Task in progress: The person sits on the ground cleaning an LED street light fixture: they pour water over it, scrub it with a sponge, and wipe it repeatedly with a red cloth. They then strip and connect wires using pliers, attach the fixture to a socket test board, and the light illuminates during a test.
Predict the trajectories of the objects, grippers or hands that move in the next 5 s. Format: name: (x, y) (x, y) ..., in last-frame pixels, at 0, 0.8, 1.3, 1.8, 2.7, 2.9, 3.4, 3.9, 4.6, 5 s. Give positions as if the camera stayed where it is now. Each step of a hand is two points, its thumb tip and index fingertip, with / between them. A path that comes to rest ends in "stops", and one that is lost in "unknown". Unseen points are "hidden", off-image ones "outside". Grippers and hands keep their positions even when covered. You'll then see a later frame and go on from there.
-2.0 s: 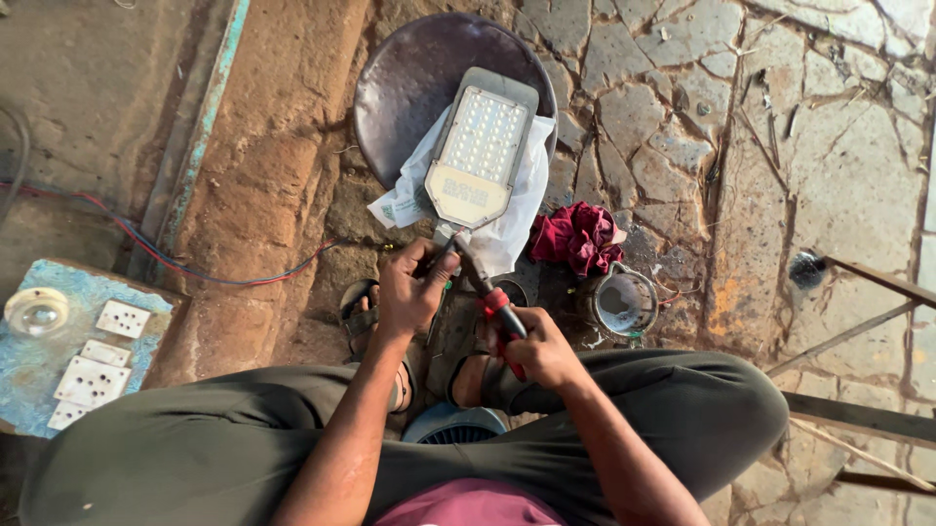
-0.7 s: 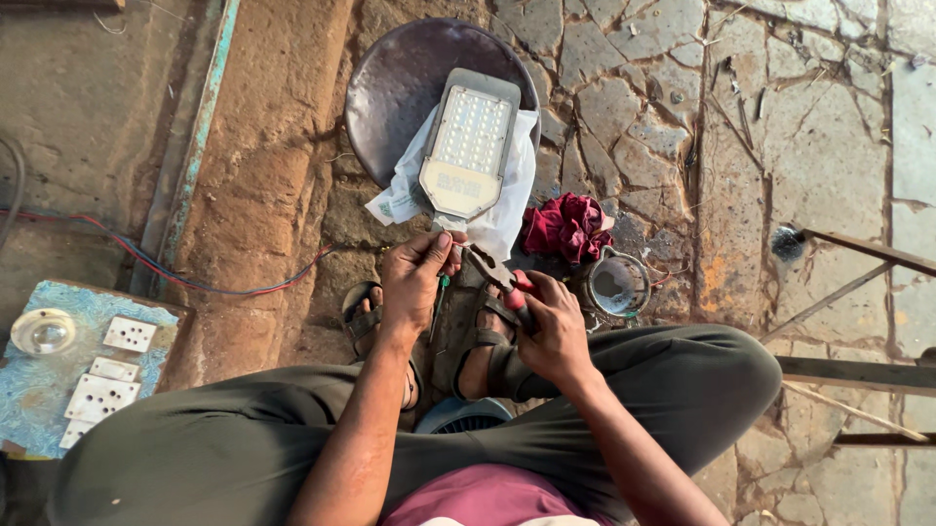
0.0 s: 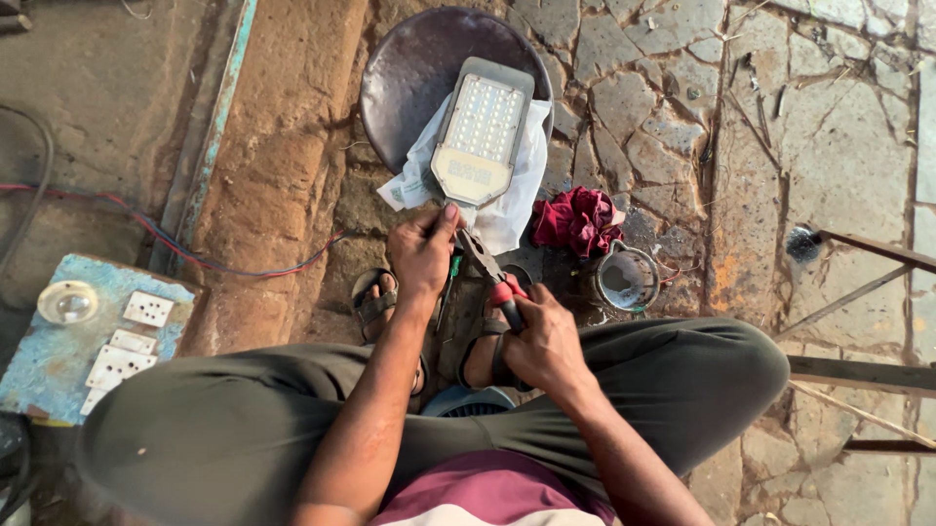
red-handled pliers: (497, 286) (475, 301) (530, 238) (482, 187) (515, 247) (518, 267) (520, 266) (520, 265) (542, 280) (539, 289)
left hand: (455, 208)/(462, 223) (440, 197)/(452, 213) (431, 232)/(436, 225) (441, 233)/(455, 240) (460, 252)/(460, 244) (468, 247)/(466, 239) (490, 250)/(482, 246) (495, 250)/(486, 246) (501, 258)/(461, 259) (444, 246)/(463, 227)
right hand: (506, 327)/(501, 301) (482, 351)/(480, 324) (495, 278)/(504, 273) (450, 239)/(456, 225) (510, 285)/(493, 257) (540, 318)/(502, 273) (543, 316)/(503, 268) (524, 294)/(527, 269) (549, 315)/(526, 285) (525, 282)/(524, 281)

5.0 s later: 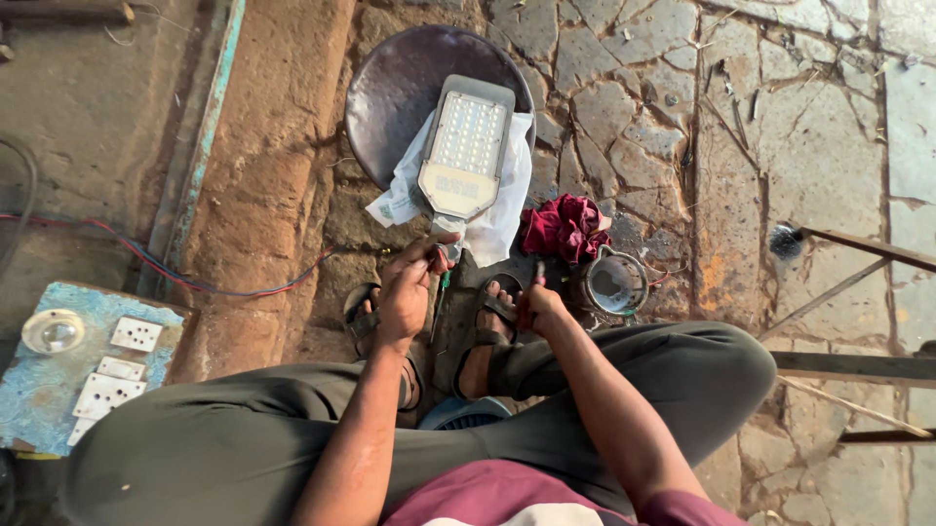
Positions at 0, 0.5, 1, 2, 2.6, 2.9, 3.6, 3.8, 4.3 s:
blue socket test board with bulb: (91, 365) (91, 365) (91, 365) (91, 365) (91, 365) (91, 365) (52, 341) outside (220, 264)
left hand: (433, 259)/(451, 240) (450, 255)/(456, 250) (456, 265)/(457, 250) (396, 241)/(398, 234) (84, 402)/(100, 392) (64, 437)/(77, 446) (48, 374)/(54, 371) outside (241, 296)/(196, 330)
right hand: (516, 291)/(515, 289) (488, 271)/(491, 248) (484, 227)/(493, 223) (420, 265)/(421, 248) (406, 253)/(406, 236) (424, 248)/(402, 234) (362, 260)/(340, 245) (359, 260)/(343, 249) (356, 272)/(335, 263)

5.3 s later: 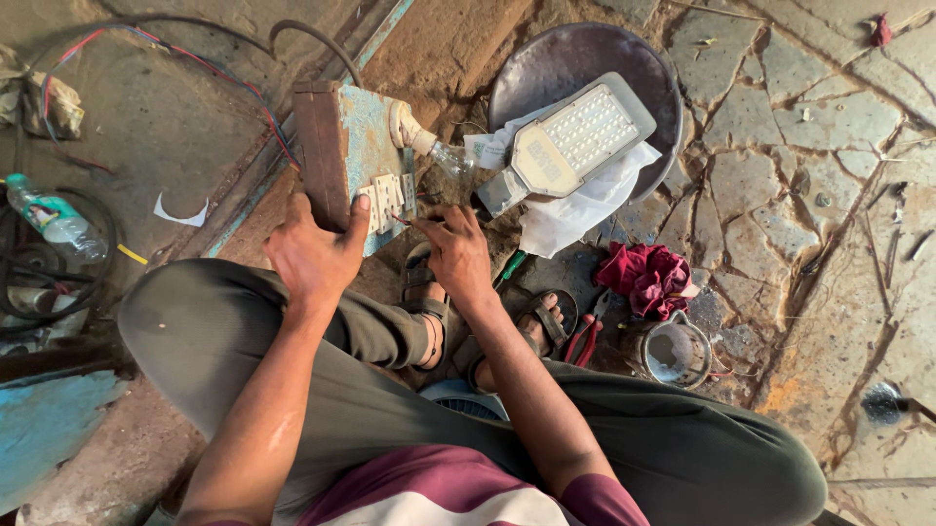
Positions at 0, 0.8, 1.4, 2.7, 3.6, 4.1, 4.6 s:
blue socket test board with bulb: (358, 164) (356, 159) (322, 145) (342, 156) (350, 149) stops
left hand: (368, 202)/(318, 211) (363, 197)/(316, 211) (329, 190)/(288, 208) (354, 198)/(315, 220) (373, 193)/(328, 210) stops
right hand: (433, 236)/(415, 220) (436, 228)/(422, 212) (431, 211)/(414, 187) (433, 216)/(426, 202) stops

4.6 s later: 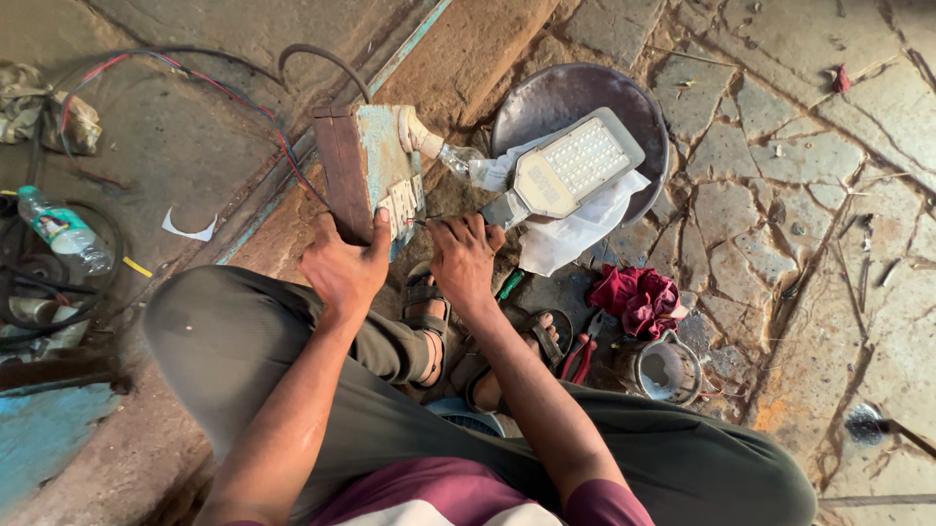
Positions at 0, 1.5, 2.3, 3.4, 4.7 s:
right hand: (437, 237)/(431, 222) (464, 221)/(466, 207) (510, 243)/(501, 154) (541, 295)/(535, 179) (517, 347)/(495, 279)

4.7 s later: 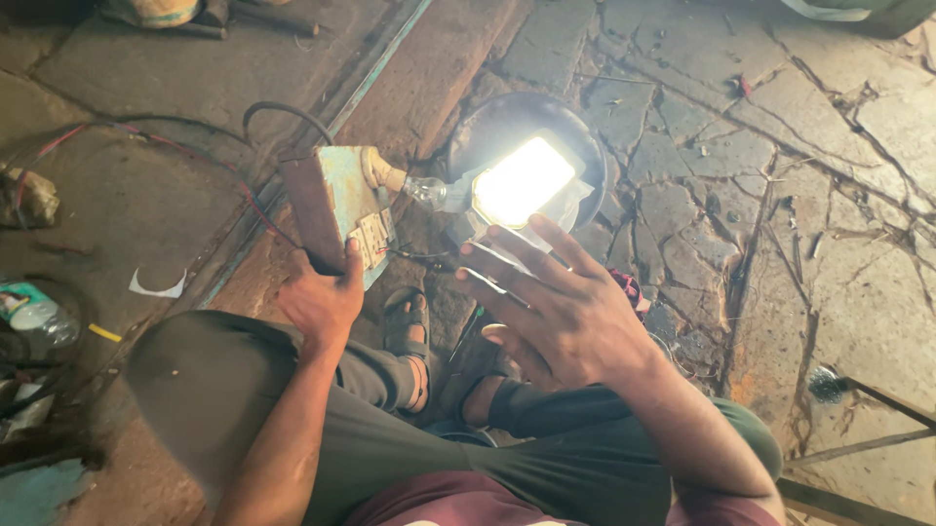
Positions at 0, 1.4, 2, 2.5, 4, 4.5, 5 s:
LED street light fixture: (524, 181) (524, 181) (524, 181) (524, 181) (524, 181) (523, 191) (538, 127)
blue socket test board with bulb: (339, 209) outside (128, 296) (163, 325) (144, 314) stops
left hand: (356, 242)/(316, 265) outside (89, 361)/(93, 370) (122, 382)/(140, 375) (463, 215)/(443, 191) (493, 258)/(449, 231) (491, 197)/(495, 199)
right hand: (493, 338)/(464, 278) (513, 284)/(487, 268) (550, 277)/(535, 273) (543, 284)/(531, 285) (711, 336)/(746, 292) (567, 290)/(578, 255) (593, 201)/(606, 184)

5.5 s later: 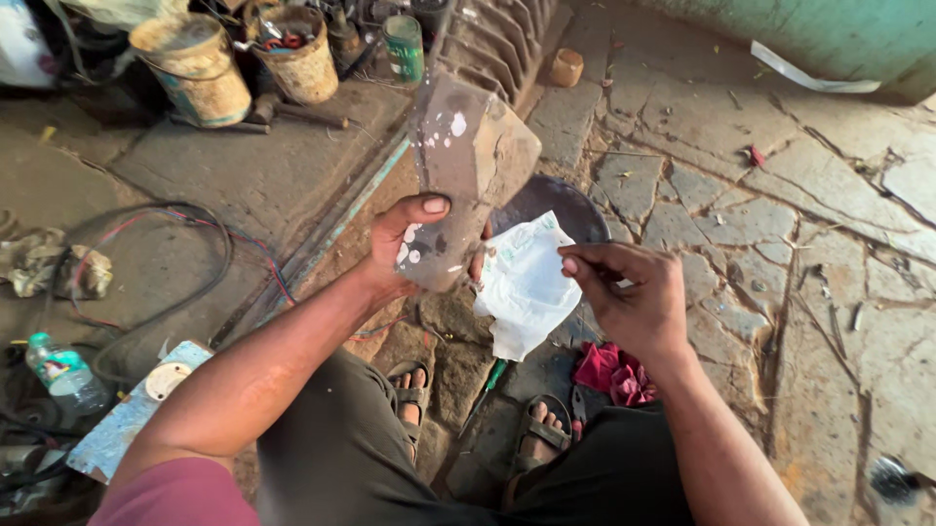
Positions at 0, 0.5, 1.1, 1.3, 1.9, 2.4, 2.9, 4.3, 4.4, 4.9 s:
LED street light fixture: (475, 117) (465, 151) (452, 158) (454, 159) (461, 158) (455, 152) (476, 149) (484, 147) (483, 145) (508, 180)
left hand: (439, 204)/(489, 221) (465, 193)/(478, 215) (466, 186)/(481, 208) (454, 182)/(474, 202) (463, 185)/(484, 210) (451, 177)/(479, 209) (465, 189)/(485, 214) (465, 189)/(490, 217) (461, 189)/(487, 214) (478, 206)/(497, 232)
right hand: (565, 263)/(565, 248) (512, 253)/(511, 264) (513, 234)/(528, 261) (512, 243)/(514, 264) (513, 249)/(513, 264) (504, 241)/(511, 256) (522, 238)/(528, 283) (528, 237)/(523, 281) (532, 229)/(515, 267) (508, 260)/(509, 265)

